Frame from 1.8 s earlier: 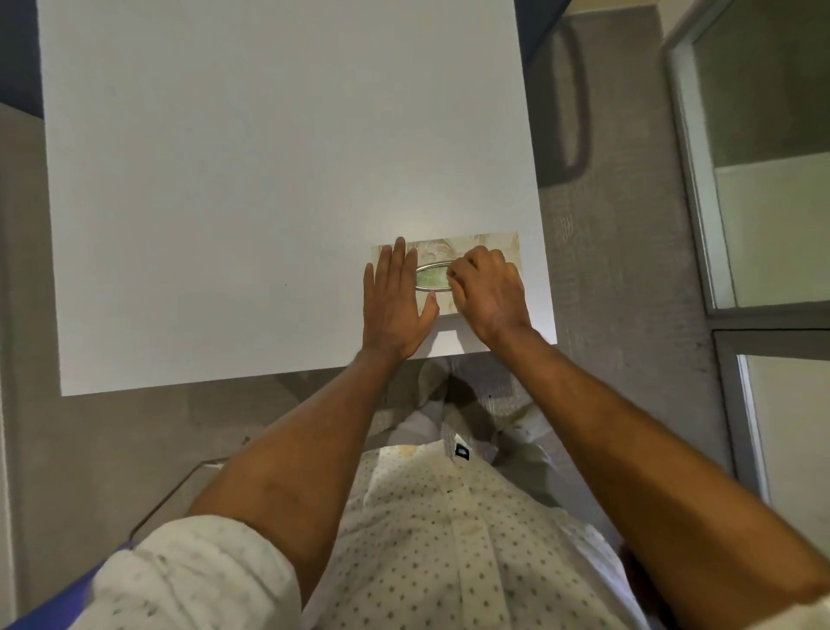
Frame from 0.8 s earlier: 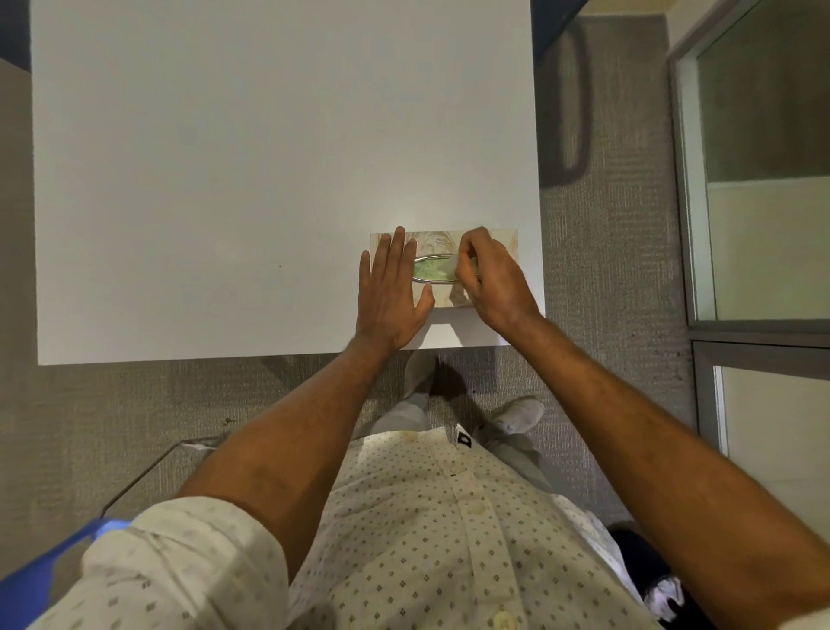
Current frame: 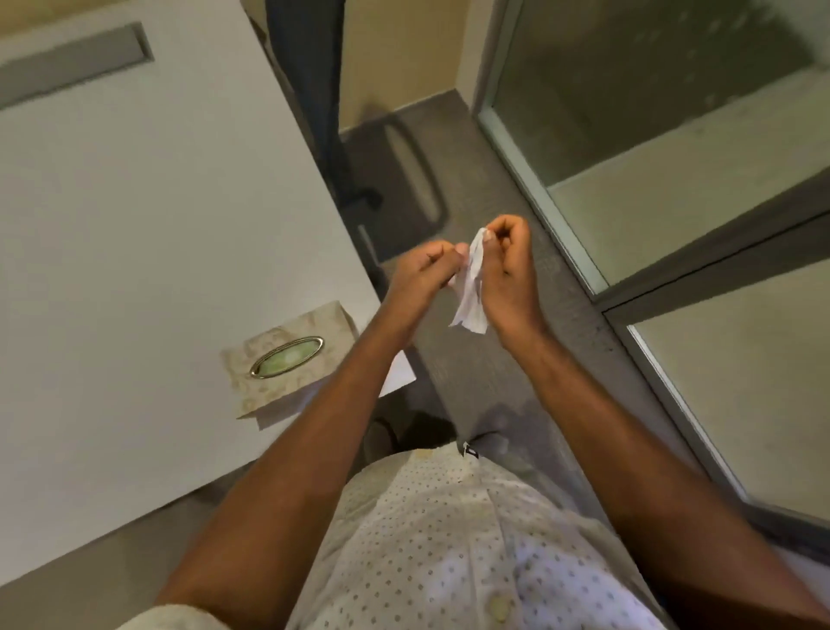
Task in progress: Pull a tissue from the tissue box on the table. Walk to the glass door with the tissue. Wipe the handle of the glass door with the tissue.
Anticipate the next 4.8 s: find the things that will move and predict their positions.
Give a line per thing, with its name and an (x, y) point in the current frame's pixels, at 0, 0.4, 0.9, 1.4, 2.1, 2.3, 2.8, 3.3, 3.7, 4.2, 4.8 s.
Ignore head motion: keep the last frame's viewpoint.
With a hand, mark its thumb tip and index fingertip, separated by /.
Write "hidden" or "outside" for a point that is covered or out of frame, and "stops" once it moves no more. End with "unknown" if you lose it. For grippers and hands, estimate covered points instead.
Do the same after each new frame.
white paper tissue: (471, 283) (720, 288) outside outside outside outside outside outside outside outside outside
left hand: (458, 248)/(466, 274) (723, 250)/(725, 267) outside outside outside outside outside outside outside outside outside
right hand: (491, 238)/(488, 232) (768, 247)/(763, 251) outside outside outside outside outside outside outside outside outside

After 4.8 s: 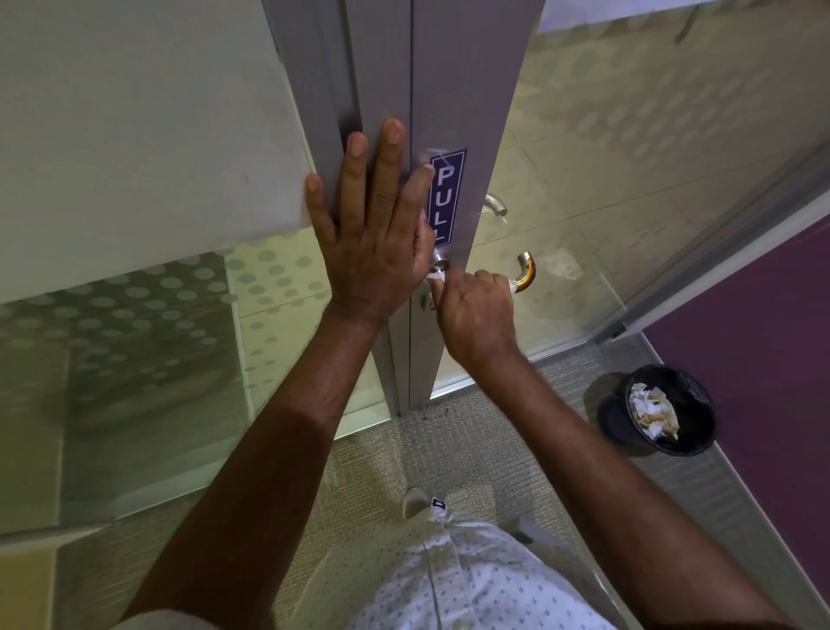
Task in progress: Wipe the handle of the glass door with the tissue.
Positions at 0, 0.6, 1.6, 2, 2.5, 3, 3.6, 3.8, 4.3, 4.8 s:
white paper tissue: (469, 281) (442, 273) (446, 278) (447, 290) (485, 277) (458, 300) (493, 273) (500, 275) (502, 283) (505, 292)
right hand: (438, 277)/(450, 285) (431, 279)/(452, 282) (441, 279)/(459, 290) (440, 298)/(465, 293) (472, 302)/(470, 286) (451, 307)/(482, 297) (514, 291)/(492, 274) (510, 281)/(500, 272) (499, 286)/(506, 284) (504, 300)/(511, 280)

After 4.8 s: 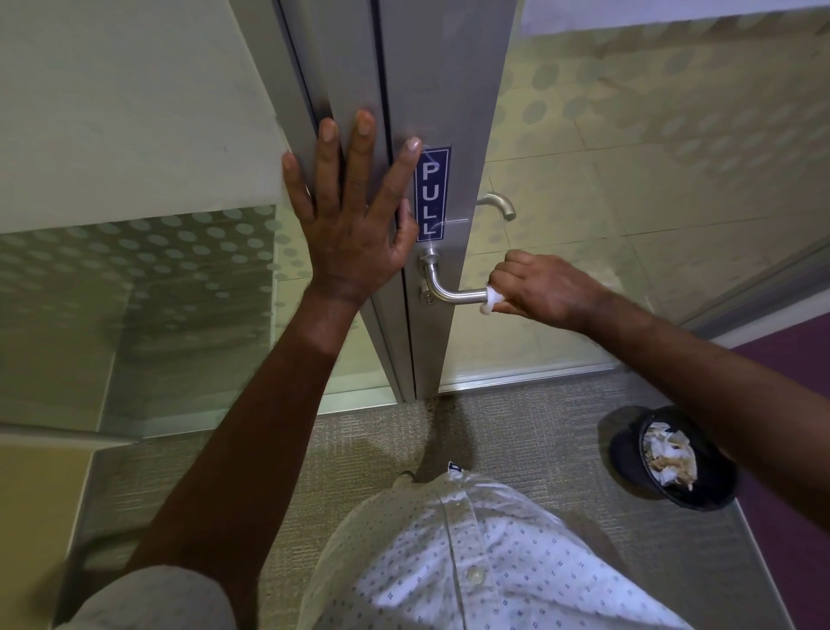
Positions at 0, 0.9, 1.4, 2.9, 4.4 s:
white paper tissue: (493, 299) (498, 275) (490, 289) (469, 317) (658, 361)
left hand: (401, 183)/(393, 127) (397, 184)/(390, 128) (399, 184)/(391, 130) (395, 195)/(391, 139) (618, 321)/(646, 272)
right hand: (490, 306)/(502, 287) (520, 259)/(504, 268) (520, 274)/(491, 278) (468, 338)/(458, 321) (651, 370)/(652, 357)

